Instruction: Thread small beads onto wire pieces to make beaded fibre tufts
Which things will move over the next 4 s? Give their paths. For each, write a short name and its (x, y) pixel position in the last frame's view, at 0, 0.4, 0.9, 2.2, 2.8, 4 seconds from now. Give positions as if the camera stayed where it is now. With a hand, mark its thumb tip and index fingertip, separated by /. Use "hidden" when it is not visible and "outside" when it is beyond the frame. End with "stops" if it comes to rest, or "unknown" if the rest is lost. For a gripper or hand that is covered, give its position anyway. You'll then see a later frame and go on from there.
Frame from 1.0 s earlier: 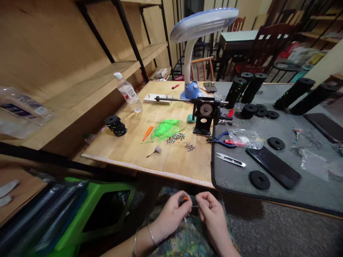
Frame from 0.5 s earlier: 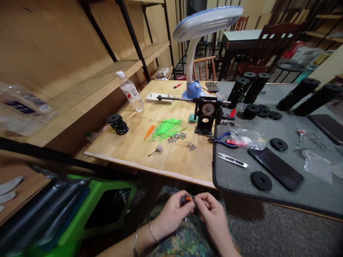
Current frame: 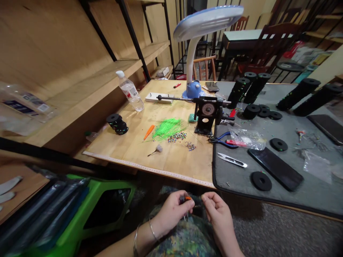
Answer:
right hand: (202, 195)/(202, 202) (195, 198)/(194, 203) (197, 197)/(198, 204) (195, 199)/(194, 204) (197, 198)/(195, 202) (194, 203)/(195, 209)

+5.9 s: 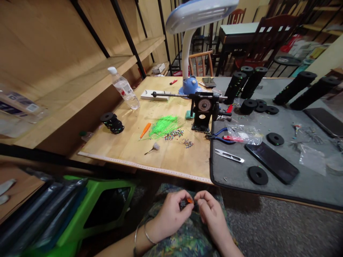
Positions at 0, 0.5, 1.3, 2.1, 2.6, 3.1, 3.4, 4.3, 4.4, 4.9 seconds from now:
orange-tipped wire tuft: (190, 201) (191, 202) (190, 201) (184, 190) (181, 184) (178, 187) (186, 189) (190, 161) (192, 156) (194, 158)
left hand: (192, 204)/(194, 207) (192, 205)/(194, 207) (190, 204)/(193, 207) (188, 197)/(189, 196) (187, 186)/(186, 186) (186, 192)/(186, 190) (195, 194)/(195, 194) (189, 165)/(191, 162) (190, 161)/(193, 159) (199, 158)/(191, 142)
right hand: (196, 197)/(195, 201) (199, 193)/(199, 199) (200, 191)/(201, 198) (194, 201)/(195, 206) (200, 205)/(203, 211) (201, 199)/(204, 207) (198, 198)/(200, 207) (213, 178)/(210, 186) (212, 178)/(210, 184) (203, 172)/(202, 178)

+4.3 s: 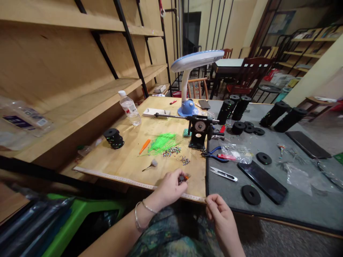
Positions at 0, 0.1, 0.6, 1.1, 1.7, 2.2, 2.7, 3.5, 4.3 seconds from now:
left hand: (186, 183)/(188, 180) (186, 179)/(189, 176) (195, 175)/(187, 159) (187, 188)/(183, 187) (188, 223)/(183, 223) (190, 220)/(184, 224) (189, 218)/(184, 221) (186, 212)/(182, 217) (185, 215)/(182, 218)
right hand: (208, 197)/(206, 205) (207, 196)/(205, 204) (199, 190)/(198, 197) (201, 200)/(199, 206) (193, 219)/(194, 226) (189, 217)/(188, 225) (188, 216)/(189, 225) (185, 222)/(189, 232) (186, 221)/(189, 230)

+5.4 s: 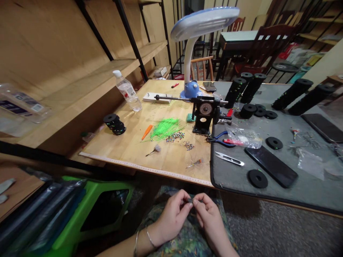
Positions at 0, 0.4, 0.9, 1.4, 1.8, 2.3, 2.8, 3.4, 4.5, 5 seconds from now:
dark-tipped wire tuft: (189, 201) (189, 202) (189, 203) (188, 202) (188, 202) (188, 202) (185, 193) (182, 190) (184, 195) (185, 194)
left hand: (191, 203)/(190, 205) (192, 205)/(190, 205) (192, 206)/(191, 206) (192, 206)/(193, 205) (193, 207)/(191, 206) (194, 206)/(193, 207) (191, 197)/(187, 197) (189, 190)/(185, 193) (189, 195)/(186, 198) (191, 195)/(187, 198)
right hand: (194, 198)/(195, 203) (199, 196)/(198, 202) (198, 196)/(198, 202) (199, 195)/(199, 202) (199, 196)/(199, 202) (197, 197)/(197, 203) (192, 204)/(196, 211) (197, 209)/(200, 214) (196, 201)/(196, 207) (191, 206)/(191, 211)

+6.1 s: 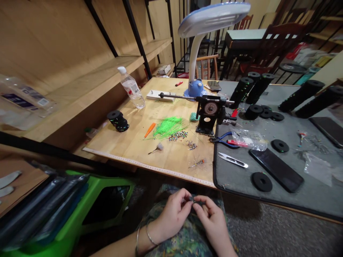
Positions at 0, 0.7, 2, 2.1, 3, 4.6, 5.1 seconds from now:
dark-tipped wire tuft: (191, 199) (191, 202) (179, 187) (173, 182) (183, 194) hidden hidden
left hand: (192, 201)/(192, 204) (192, 206)/(193, 205) (186, 187)/(185, 188) (183, 184)/(181, 185) (197, 195)/(195, 201) (198, 139)/(201, 139) (201, 134)/(202, 135)
right hand: (194, 203)/(193, 202) (199, 199)/(197, 205) (203, 213)/(205, 218) (205, 211)/(207, 217) (203, 195)/(197, 188) unknown

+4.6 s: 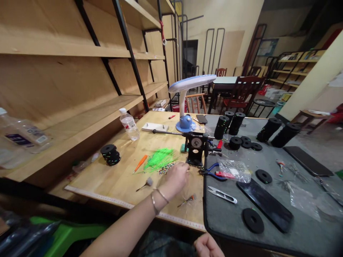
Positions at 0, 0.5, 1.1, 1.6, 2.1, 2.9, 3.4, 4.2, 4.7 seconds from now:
left hand: (187, 171)/(189, 172) (190, 166)/(192, 167) (192, 164)/(194, 166) (184, 236)/(184, 239) (180, 242)/(180, 242) stops

